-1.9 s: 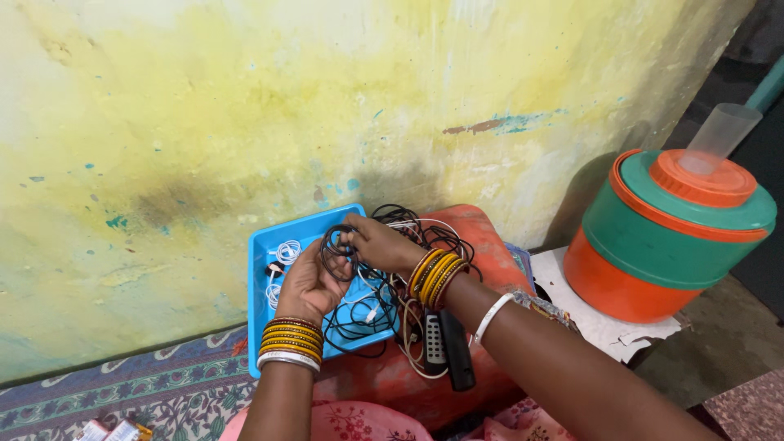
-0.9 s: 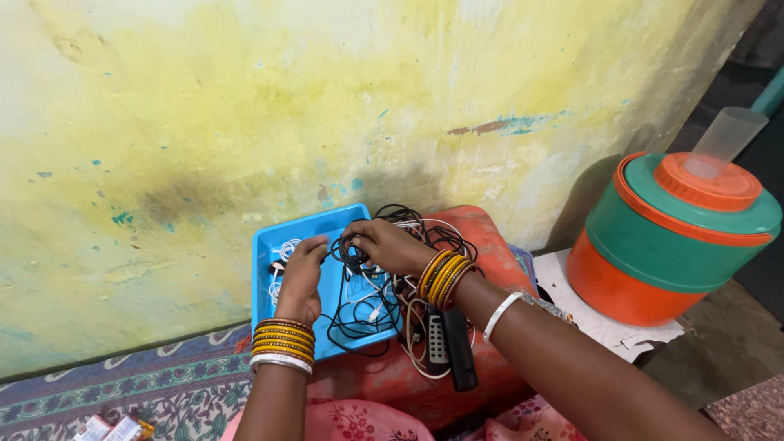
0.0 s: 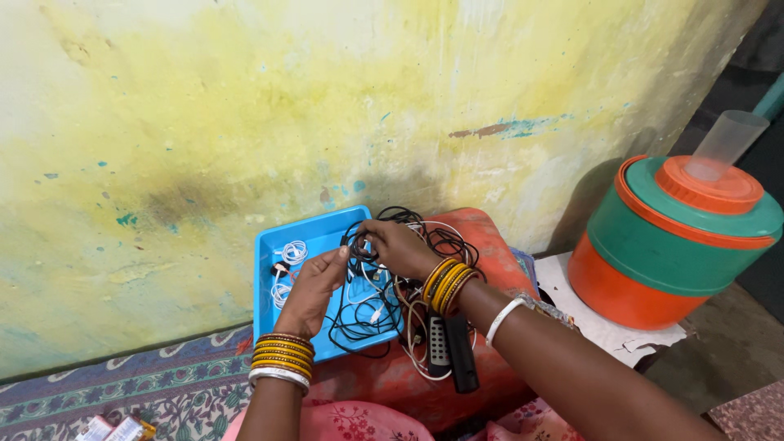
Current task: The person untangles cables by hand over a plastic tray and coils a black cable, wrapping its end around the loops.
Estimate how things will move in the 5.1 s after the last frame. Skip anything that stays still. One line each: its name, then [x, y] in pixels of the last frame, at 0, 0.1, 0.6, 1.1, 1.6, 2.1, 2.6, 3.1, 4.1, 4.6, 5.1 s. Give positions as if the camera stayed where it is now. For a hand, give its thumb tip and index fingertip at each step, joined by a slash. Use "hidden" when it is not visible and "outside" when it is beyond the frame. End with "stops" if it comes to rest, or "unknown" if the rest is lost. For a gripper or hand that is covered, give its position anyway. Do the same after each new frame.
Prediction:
black USB cable: [361, 243] [363, 242] [356, 248] [359, 250] [358, 250] [343, 229] [338, 237] [359, 220] [360, 213] [364, 231] [360, 222]
left hand: [348, 248]/[350, 268] [350, 252]/[357, 262] [354, 241]/[342, 235] [349, 238]/[342, 242] [351, 245]/[353, 255] [336, 233]/[342, 242] [329, 234]/[334, 244] [361, 209]/[362, 220] [346, 210]/[354, 217] [359, 223]/[362, 230] [345, 209]/[356, 218]
right hand: [367, 240]/[360, 235] [369, 234]/[361, 228] [361, 235]/[355, 231] [356, 234]/[355, 233] [357, 237]/[356, 233] [354, 246]/[359, 234] [379, 226]/[384, 221] [363, 205]/[353, 199] [382, 203]/[393, 217] [366, 217]/[353, 210] [366, 208]/[362, 210]

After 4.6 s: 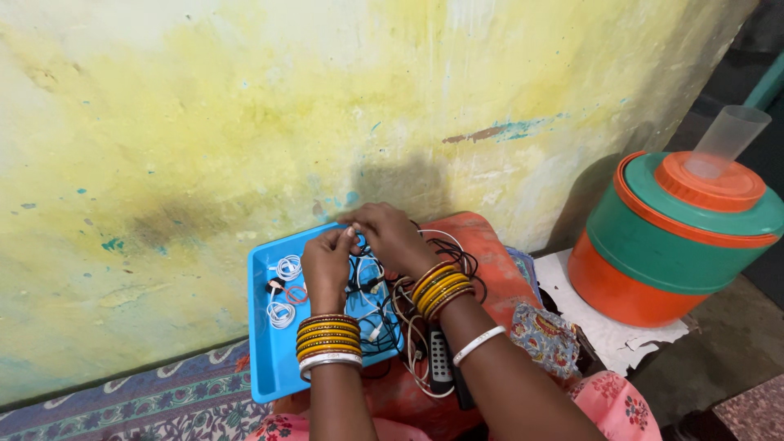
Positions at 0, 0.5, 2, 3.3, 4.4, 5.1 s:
black USB cable: [356, 239] [352, 230] [348, 236] [347, 229] [306, 229] [323, 240]
left hand: [351, 231]/[355, 238] [336, 217]/[348, 226] [333, 229]/[346, 239] [339, 233]/[350, 236] [295, 222]/[305, 218] [316, 232]/[325, 232]
right hand: [357, 225]/[344, 219] [356, 216]/[353, 218] [353, 239]/[350, 254] [352, 227]/[357, 223] [355, 264]/[337, 246] [315, 222]/[324, 216]

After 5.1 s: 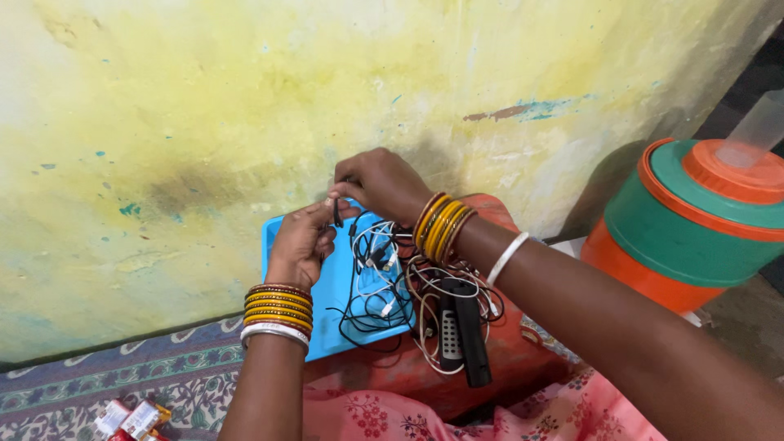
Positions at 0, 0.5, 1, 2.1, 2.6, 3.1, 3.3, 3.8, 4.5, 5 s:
black USB cable: [338, 212] [354, 210] [348, 214] [344, 214] [331, 207] [303, 200] [310, 201] [336, 218] [341, 237] [346, 229]
left hand: [331, 204]/[340, 205] [331, 191]/[347, 212] [328, 195]/[337, 213] [332, 202]/[341, 218] [310, 199]/[321, 209] [281, 193]/[294, 204] [291, 188]/[301, 199] [318, 206]/[321, 216] [334, 219]/[342, 236] [344, 223]/[354, 244]
right hand: [332, 192]/[341, 188] [358, 180]/[362, 190] [359, 211]/[350, 203] [345, 208]/[351, 205] [337, 214]/[338, 207] [317, 273]/[317, 277] [334, 273]/[338, 270] [365, 219]/[367, 216] [358, 208]/[353, 208] [342, 218]/[344, 223]

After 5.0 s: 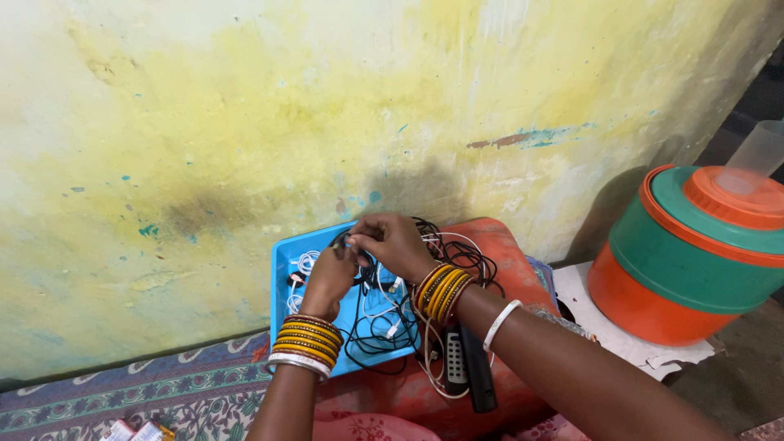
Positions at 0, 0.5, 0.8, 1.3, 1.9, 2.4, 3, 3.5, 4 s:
black USB cable: [354, 251] [351, 254] [354, 256] [348, 256] [360, 249] [368, 246] [374, 259] [374, 260] [350, 249]
left hand: [352, 245]/[362, 266] [369, 250]/[365, 266] [361, 249]/[362, 269] [339, 234]/[348, 256] [346, 228]/[359, 240] [322, 255]/[318, 245] [368, 236]/[371, 248] [365, 241]/[371, 256] [333, 236]/[338, 251]
right hand: [351, 241]/[353, 245] [351, 247]/[353, 245] [348, 245]/[348, 243] [357, 233]/[363, 239] [367, 237]/[372, 242] [375, 234]/[384, 234] [375, 247]/[377, 249] [371, 249]/[371, 243] [381, 250]/[384, 252]

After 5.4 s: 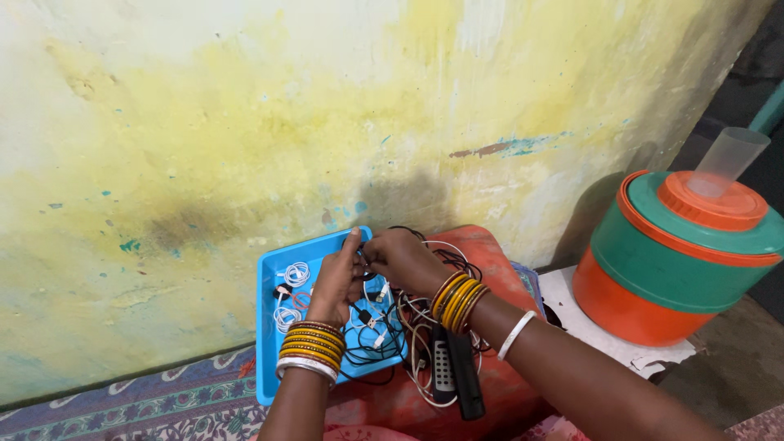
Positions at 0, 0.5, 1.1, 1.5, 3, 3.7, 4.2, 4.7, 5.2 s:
black USB cable: [365, 262] [363, 259] [364, 260] [362, 269] [357, 273] [355, 250] [347, 250] stops
left hand: [355, 231]/[367, 258] [352, 237]/[347, 261] [354, 235]/[345, 263] [348, 239]/[341, 273] [346, 243]/[350, 259] [338, 237]/[338, 262] [331, 238]/[336, 257] [324, 235]/[329, 263] [341, 243]/[349, 248]
right hand: [373, 266]/[373, 262] [372, 249]/[356, 245] [370, 283]/[349, 276] [378, 252]/[374, 251] [356, 259]/[359, 255] [350, 252]/[344, 226] [358, 250]/[348, 236] [363, 248]/[359, 241] [367, 240]/[350, 237]

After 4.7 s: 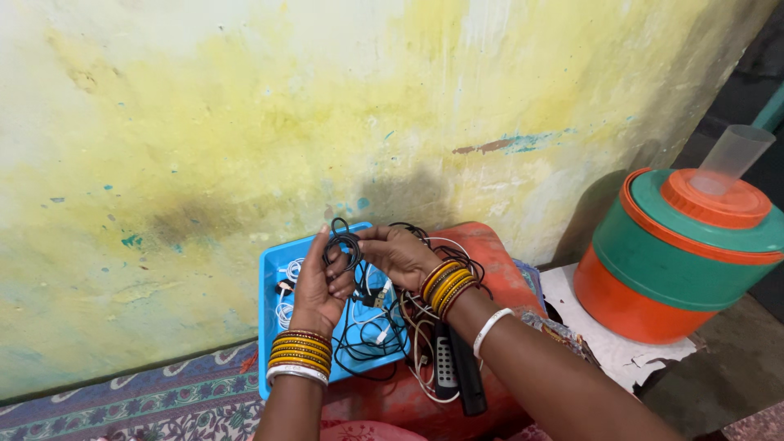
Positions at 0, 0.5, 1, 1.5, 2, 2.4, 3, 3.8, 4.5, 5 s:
black USB cable: [342, 247] [342, 244] [350, 244] [362, 255] [359, 259] [359, 264] [367, 283] [369, 276] [337, 242] [354, 241]
left hand: [322, 230]/[326, 258] [339, 238]/[347, 244] [349, 240]/[350, 245] [340, 239]/[334, 266] [342, 247]/[358, 258] [341, 244]/[348, 270] [357, 268]/[369, 279] [370, 260]/[368, 275] [319, 238]/[330, 235] [343, 235]/[350, 231]
right hand: [361, 243]/[357, 236] [365, 236]/[348, 232] [361, 240]/[352, 239] [385, 222]/[381, 229] [375, 233]/[363, 238] [375, 227]/[370, 230] [369, 236]/[363, 240] [360, 237]/[360, 244] [362, 256]/[360, 259] [380, 227]/[371, 227]

